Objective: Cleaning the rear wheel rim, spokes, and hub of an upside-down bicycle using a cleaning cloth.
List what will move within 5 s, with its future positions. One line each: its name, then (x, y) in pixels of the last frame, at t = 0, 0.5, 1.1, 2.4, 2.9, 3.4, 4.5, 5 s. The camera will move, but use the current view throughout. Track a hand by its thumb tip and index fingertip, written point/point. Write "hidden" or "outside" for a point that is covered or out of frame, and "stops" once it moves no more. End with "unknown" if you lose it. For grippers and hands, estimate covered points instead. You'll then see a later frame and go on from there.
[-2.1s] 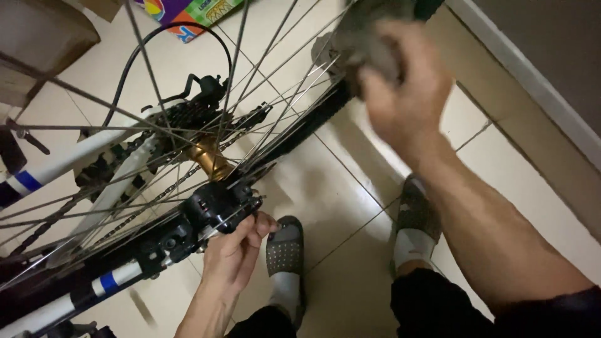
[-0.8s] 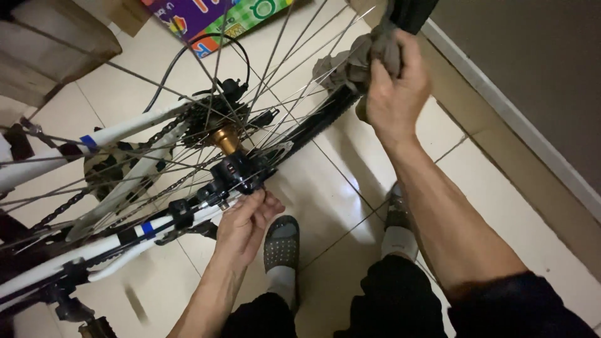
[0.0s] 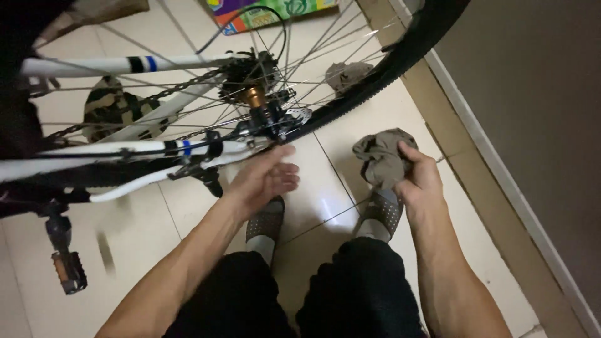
grey-brown cleaning cloth: (383, 158) (319, 270) outside (328, 311) (342, 291) (302, 275) (233, 182) (220, 195)
left hand: (281, 150)/(292, 151) (278, 306)/(320, 238) outside (288, 287)/(303, 263) (270, 324)/(277, 259) (261, 288)/(269, 237) (187, 224)/(203, 164) (150, 211)/(168, 165)
right hand: (400, 146)/(391, 142) (361, 333)/(344, 313) outside (320, 337)/(339, 308) (358, 298)/(374, 262) (311, 278)/(311, 254) (268, 164)/(265, 132) (277, 172)/(276, 189)

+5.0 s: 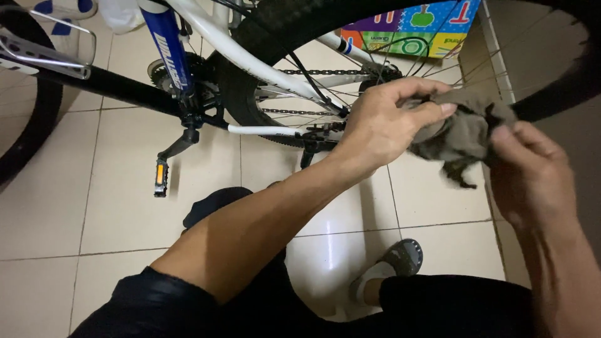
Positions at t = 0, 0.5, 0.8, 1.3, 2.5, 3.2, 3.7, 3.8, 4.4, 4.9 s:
grey-brown cleaning cloth: (460, 130) (458, 154) (443, 132) (468, 100) (425, 77) (414, 91) (414, 90) (419, 88) (408, 95) (424, 87)
left hand: (445, 114)/(447, 95) (432, 168)/(426, 133) (439, 138)/(440, 137) (429, 127)/(414, 109) (383, 100)/(366, 68) (363, 91)/(369, 83) (365, 98)/(365, 98) (370, 101)/(369, 99) (364, 103)/(360, 102) (375, 104)/(364, 94)
right hand: (499, 132)/(493, 142) (492, 140)/(498, 114) (460, 154)/(460, 114) (513, 88)/(526, 75) (466, 55)/(466, 33) (449, 88)/(443, 77) (456, 73)/(454, 74) (463, 69)/(459, 62) (449, 88)/(446, 81) (490, 65)/(483, 49)

